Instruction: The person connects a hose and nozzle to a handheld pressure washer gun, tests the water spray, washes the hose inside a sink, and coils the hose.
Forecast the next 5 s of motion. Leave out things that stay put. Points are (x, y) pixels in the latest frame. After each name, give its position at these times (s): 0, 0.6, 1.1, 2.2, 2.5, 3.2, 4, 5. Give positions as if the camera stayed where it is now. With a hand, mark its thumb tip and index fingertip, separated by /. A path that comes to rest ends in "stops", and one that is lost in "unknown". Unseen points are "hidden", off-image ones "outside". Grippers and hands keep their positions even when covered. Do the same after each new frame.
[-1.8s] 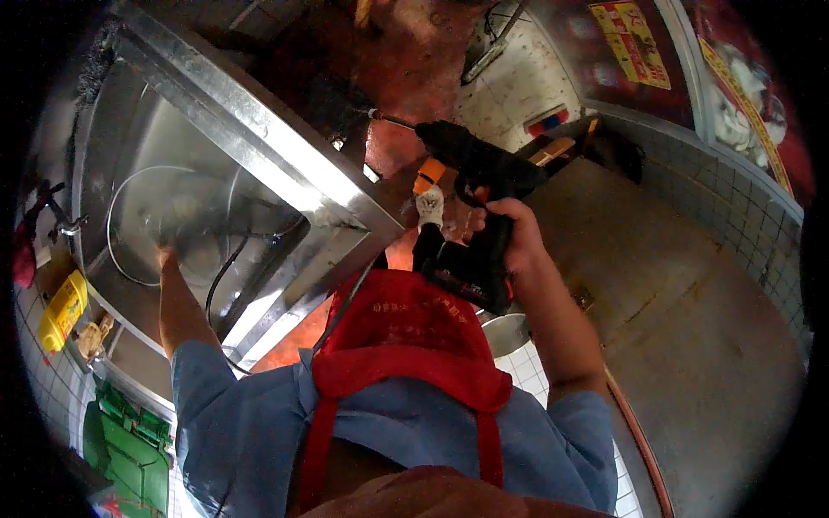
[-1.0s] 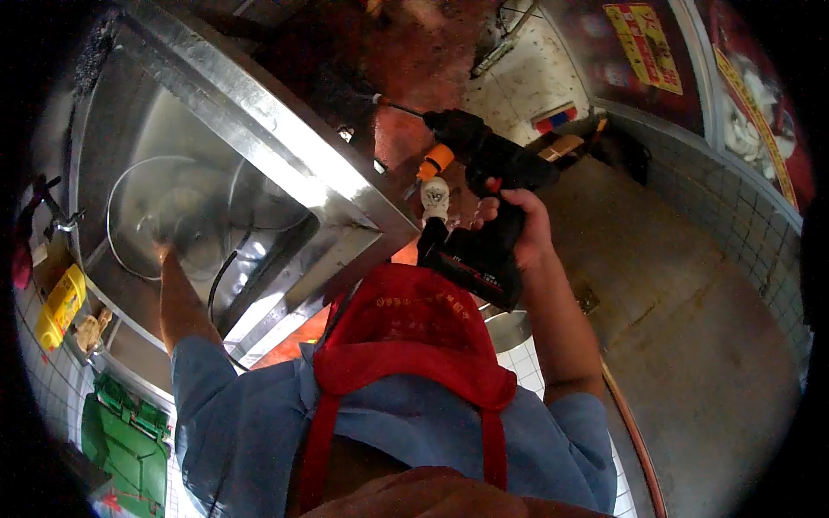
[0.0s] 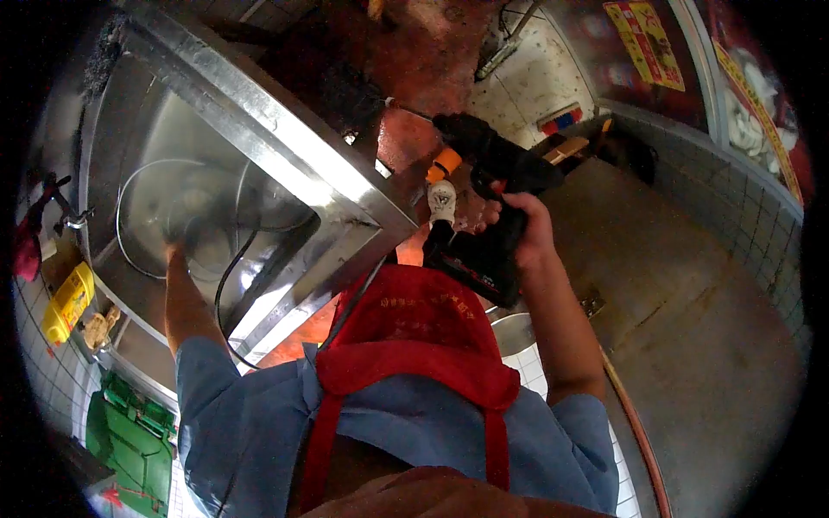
black cordless pressure washer gun: (500, 175) (508, 175) (534, 194) (474, 383) (459, 416) (470, 407) (504, 408) (513, 412)
long dark hose with yellow connector: (224, 276) (220, 274) (217, 291) (210, 362) (212, 369) (222, 381) (245, 401) (273, 422)
left hand: (188, 247)/(173, 233) (183, 246)/(171, 234) (184, 230)/(163, 220) (414, 341)/(406, 335) (403, 353)/(406, 357) (415, 362)/(421, 357) (452, 364)/(440, 350) (451, 382)/(462, 378)
right hand: (511, 196)/(496, 187) (513, 199)/(499, 188) (537, 219)/(525, 208) (478, 393)/(471, 382) (463, 425)/(456, 414) (473, 416)/(468, 408) (504, 417)/(499, 408) (516, 419)/(510, 412)

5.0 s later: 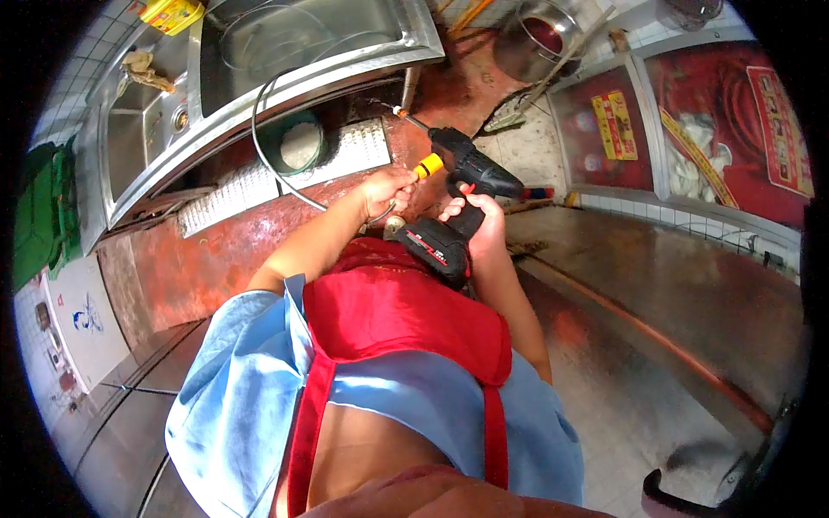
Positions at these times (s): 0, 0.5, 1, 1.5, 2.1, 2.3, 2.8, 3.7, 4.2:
left hand: (415, 173)/(423, 182) (408, 183)/(409, 194) (403, 178)/(406, 189) (403, 168)/(416, 184) (415, 171)/(414, 185) (418, 172)/(415, 186) (417, 170)/(419, 185) (433, 180)/(422, 187) (433, 177)/(426, 180)

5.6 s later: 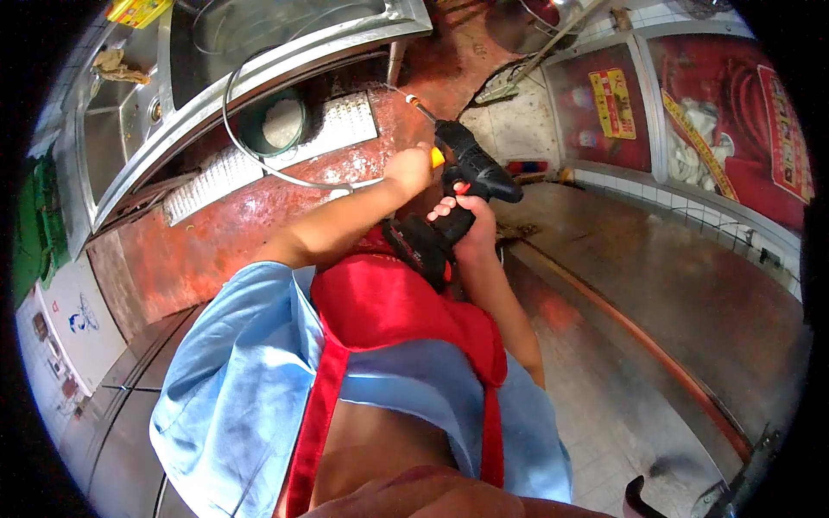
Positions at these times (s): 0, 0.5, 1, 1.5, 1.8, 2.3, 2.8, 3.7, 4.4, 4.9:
black cordless pressure washer gun: (469, 174) (470, 169) (476, 163) (485, 164) (488, 166) (487, 167) (487, 167) (491, 163) (502, 194) (510, 209)
long dark hose with yellow connector: (225, 98) (229, 93) (228, 88) (228, 88) (229, 91) (232, 97) (218, 107) (232, 98) (238, 91) (256, 75)
left hand: (434, 172)/(421, 162) (430, 172)/(430, 173) (445, 158)/(434, 140) (418, 158)/(423, 172) (425, 164)/(428, 175) (423, 166)/(422, 174) (426, 167)/(427, 179) (428, 160)/(423, 172) (434, 106)/(444, 119) (443, 96)/(465, 104)
right hand: (465, 201)/(461, 187) (461, 206)/(458, 190) (464, 194)/(465, 180) (477, 197)/(475, 182) (482, 200)/(479, 185) (485, 201)/(481, 185) (487, 200)/(484, 183) (488, 195)/(485, 179) (502, 238)/(493, 236) (500, 260)/(497, 241)

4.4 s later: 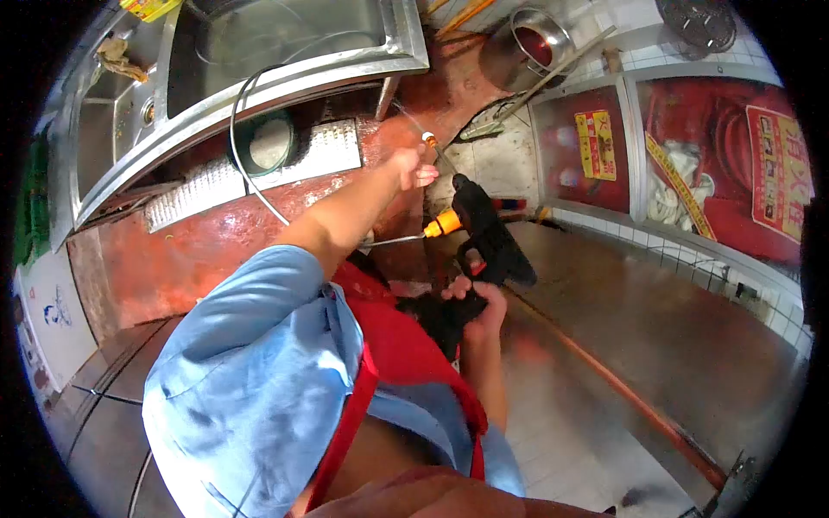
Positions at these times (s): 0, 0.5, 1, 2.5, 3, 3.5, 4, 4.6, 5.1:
black cordless pressure washer gun: (484, 243) (491, 257) (492, 259) (492, 251) (498, 246) (498, 235) (508, 213) (489, 164) (478, 157)
long dark hose with yellow connector: (233, 114) (253, 99) (253, 99) (253, 99) (253, 99) (253, 99) (198, 114) (179, 175) (174, 146)
left hand: (423, 145)/(431, 159) (432, 135)/(453, 145) (440, 137)/(449, 148) (442, 127)/(443, 138) (441, 129)/(450, 138) (415, 147)/(405, 141) (241, 223)/(225, 212) (245, 303)/(247, 290) (196, 260)/(196, 252)
right hand: (481, 286)/(473, 283) (478, 307)/(476, 288) (478, 306)/(475, 285) (474, 302)/(473, 280) (480, 295)/(479, 273) (484, 279)/(482, 256) (502, 237)/(499, 225) (496, 175)/(491, 171) (482, 161)/(481, 163)

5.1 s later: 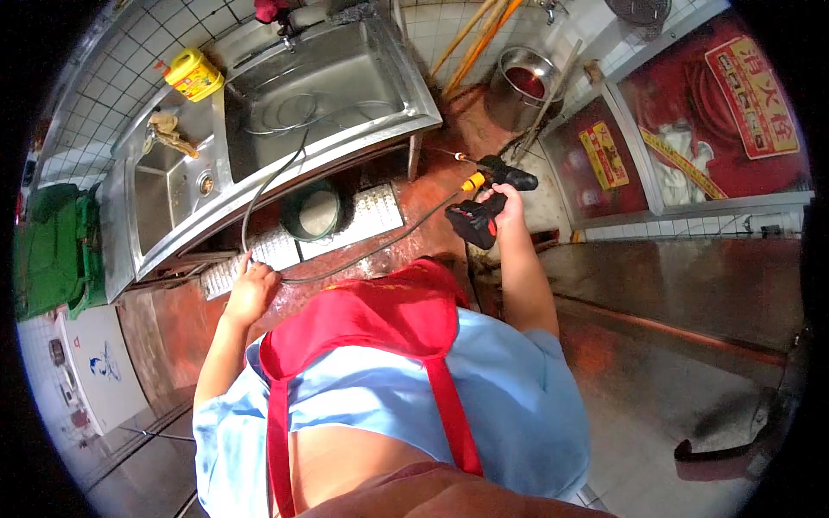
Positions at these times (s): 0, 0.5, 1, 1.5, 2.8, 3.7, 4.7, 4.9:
black cordless pressure washer gun: (494, 181) (505, 159) (509, 149) (505, 140) (492, 149) (392, 221) (405, 213) (404, 215)
long dark hose with yellow connector: (262, 188) (319, 148) (342, 132) (345, 132) (308, 166) (230, 266) (244, 257) (247, 257)
left hand: (275, 285)/(276, 278) (321, 271)/(323, 264) (332, 264)/(332, 256) (328, 269)/(329, 260) (326, 273)/(327, 266) (272, 327)/(271, 326) (291, 325)/(291, 322) (296, 324)/(295, 321)
right hand: (497, 184)/(498, 186) (504, 163)/(502, 164) (506, 154)/(503, 154) (500, 147)/(498, 147) (489, 159)/(488, 158) (393, 244)/(395, 234) (410, 238)/(412, 229) (411, 240)/(412, 232)

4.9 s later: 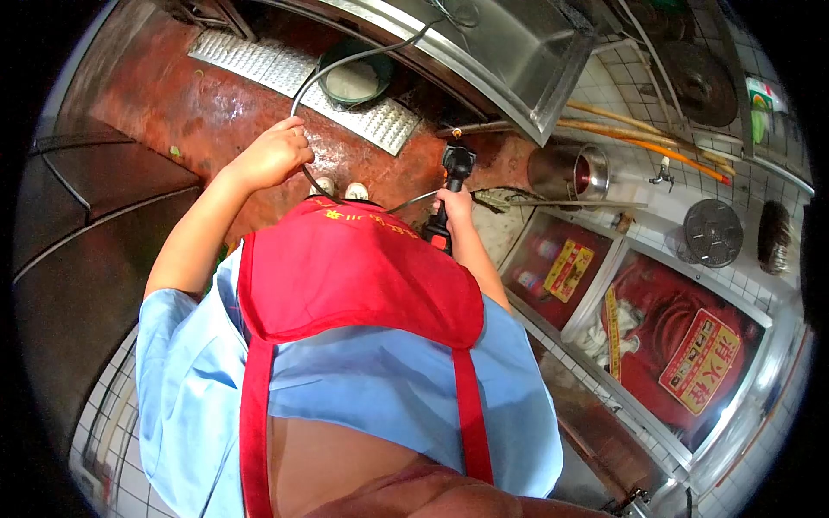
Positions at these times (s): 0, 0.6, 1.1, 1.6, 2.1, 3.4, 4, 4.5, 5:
black cordless pressure washer gun: (456, 171) (461, 171) (466, 169) (479, 166) (491, 163) (469, 144) (464, 129) (477, 178) (463, 181)
long dark hose with yellow connector: (343, 61) (348, 70) (356, 70) (348, 44) (386, 14) (431, 24) (452, 15) outside hidden
left hand: (300, 163)/(302, 160) (313, 172)/(316, 168) (320, 175)/(324, 171) (281, 166)/(286, 158) (305, 105)/(311, 97) (442, 38)/(445, 39) (451, 26)/(459, 25) outside unknown
right hand: (440, 192)/(445, 188) (447, 193)/(453, 189) (451, 191)/(457, 189) (467, 195)/(471, 185) (483, 199)/(481, 181) (463, 138)/(463, 139) (453, 123)/(454, 121) (458, 211)/(463, 196) (440, 214)/(450, 197)

